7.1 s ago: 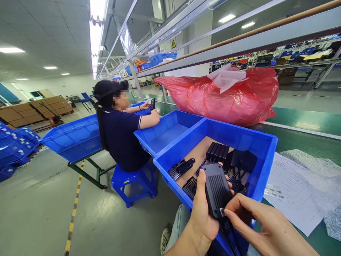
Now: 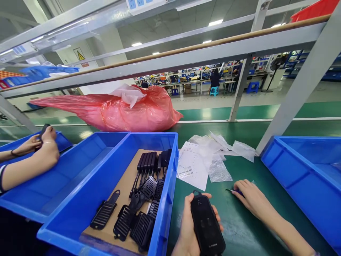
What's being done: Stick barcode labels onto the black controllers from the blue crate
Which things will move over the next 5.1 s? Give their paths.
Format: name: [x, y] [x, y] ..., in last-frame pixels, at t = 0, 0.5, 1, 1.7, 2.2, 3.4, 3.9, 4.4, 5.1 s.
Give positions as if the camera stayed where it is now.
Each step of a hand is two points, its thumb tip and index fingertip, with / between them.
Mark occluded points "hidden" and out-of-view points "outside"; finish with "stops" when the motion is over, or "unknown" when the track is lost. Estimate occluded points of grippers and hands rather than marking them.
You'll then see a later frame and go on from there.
black controller with cable: [207, 224] [208, 226] [208, 228] [210, 230] [211, 232] [217, 203] [248, 181] [259, 192] [273, 211]
bubble wrap pouch: [219, 171] [219, 171] [219, 171] [219, 171] [219, 171] [219, 171] [220, 166] [223, 169] [226, 204]
blue utility knife: [240, 193] [242, 199] [246, 209] stops
left hand: [192, 192]/[209, 196] [192, 194]/[211, 198] [195, 194]/[212, 199] [195, 196]/[214, 201] [197, 196]/[215, 203] [202, 179]/[214, 182] [228, 175]/[230, 174] [224, 181]/[224, 174] [211, 186]/[214, 183]
right hand: [232, 188]/[235, 191] [217, 200]/[216, 208] [218, 202]/[218, 206] [217, 201]/[220, 208] [218, 202]/[222, 213] [253, 176]/[254, 180] [254, 204]/[244, 209] [271, 221]/[254, 222] [287, 250]/[270, 245]

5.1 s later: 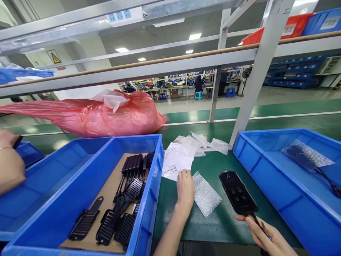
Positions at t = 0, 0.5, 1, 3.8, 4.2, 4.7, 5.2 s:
black controller with cable: [238, 192] [231, 198] [223, 204] hidden hidden hidden hidden
bubble wrap pouch: [205, 194] [199, 190] [208, 185] hidden hidden hidden hidden
left hand: [192, 180]/[195, 178] [204, 196]/[207, 199] [212, 208]/[217, 214] [126, 176]/[126, 178] [121, 168]/[122, 174] [122, 170]/[122, 174] [122, 170]/[119, 172]

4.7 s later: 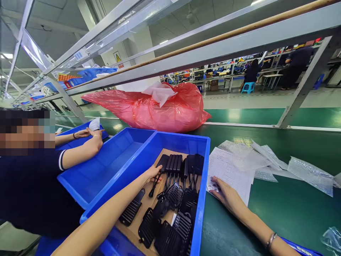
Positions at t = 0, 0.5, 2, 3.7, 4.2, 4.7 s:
black controller with cable: [163, 163] [163, 163] [163, 163] [163, 166] [148, 147] [168, 196]
barcode label sheet: [213, 185] [215, 185] [202, 229] [155, 186] [145, 201] outside
left hand: [161, 165]/[161, 168] [162, 165]/[158, 166] [199, 204]/[188, 206] [164, 173]/[160, 174] [146, 165]/[151, 168] [167, 239]/[174, 215]
right hand: [212, 189]/[211, 180] [221, 189]/[216, 178] [230, 231]/[223, 211] unknown

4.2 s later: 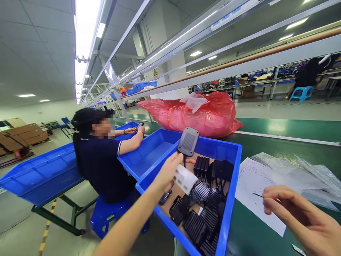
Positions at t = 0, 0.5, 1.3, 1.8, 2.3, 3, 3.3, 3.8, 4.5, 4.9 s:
black controller with cable: [188, 142] [203, 179] [204, 181] [211, 185] [262, 179] [245, 176] [245, 176] [245, 176] [245, 176] [257, 180]
barcode label sheet: [185, 178] [234, 255] outside outside [183, 180] [211, 167] [210, 167] [206, 167] [189, 175] [191, 175]
small barcode label: hidden [202, 210] [197, 209] [210, 212] [258, 186] hidden hidden hidden [325, 224] [325, 224]
small barcode label: hidden hidden hidden hidden hidden hidden hidden [215, 166] [271, 160] [264, 170]
left hand: [185, 154]/[188, 158] [203, 207]/[204, 198] [205, 212]/[204, 203] [210, 215]/[212, 207] [191, 167]/[190, 173] [206, 143]/[207, 153] [214, 159]/[205, 164] [212, 161]/[203, 168] [197, 168]/[191, 169] [196, 165]/[189, 169]

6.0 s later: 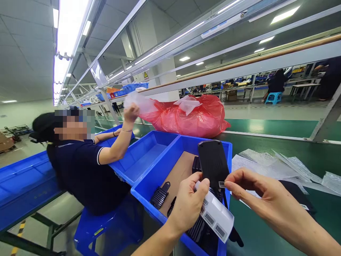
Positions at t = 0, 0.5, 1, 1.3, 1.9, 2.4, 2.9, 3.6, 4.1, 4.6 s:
black controller with cable: [214, 163] [215, 165] [227, 163] [255, 172] [254, 176] [254, 176] [254, 176] [254, 176] [254, 176] hidden
black controller with cable: [198, 160] [198, 160] [198, 160] [198, 160] [198, 160] [198, 160] [198, 160] [198, 160] [207, 145] [244, 183]
barcode label sheet: [216, 214] [220, 219] [223, 216] [209, 187] [218, 181] [220, 181] [210, 166] [195, 179] [211, 177] [252, 239]
small barcode label: [222, 184] [221, 185] [231, 183] [253, 180] hidden hidden hidden hidden hidden hidden
small barcode label: hidden hidden hidden hidden hidden hidden [219, 179] [244, 177] [231, 164] [218, 150]
left hand: [211, 177]/[216, 182] [213, 179]/[219, 179] [220, 176]/[222, 182] [208, 163]/[205, 168] [218, 168]/[211, 170] [224, 173]/[211, 173] [202, 159]/[199, 160] [197, 175]/[192, 177] [204, 164]/[204, 170] [233, 217]/[239, 218]
right hand: [225, 182]/[227, 191] [222, 182]/[225, 193] [233, 175]/[240, 187] [252, 176]/[261, 189] [221, 178]/[221, 172] [227, 183]/[223, 179] [228, 182]/[226, 183] [251, 180]/[250, 183] [229, 158]/[224, 146] [264, 191]/[224, 152]

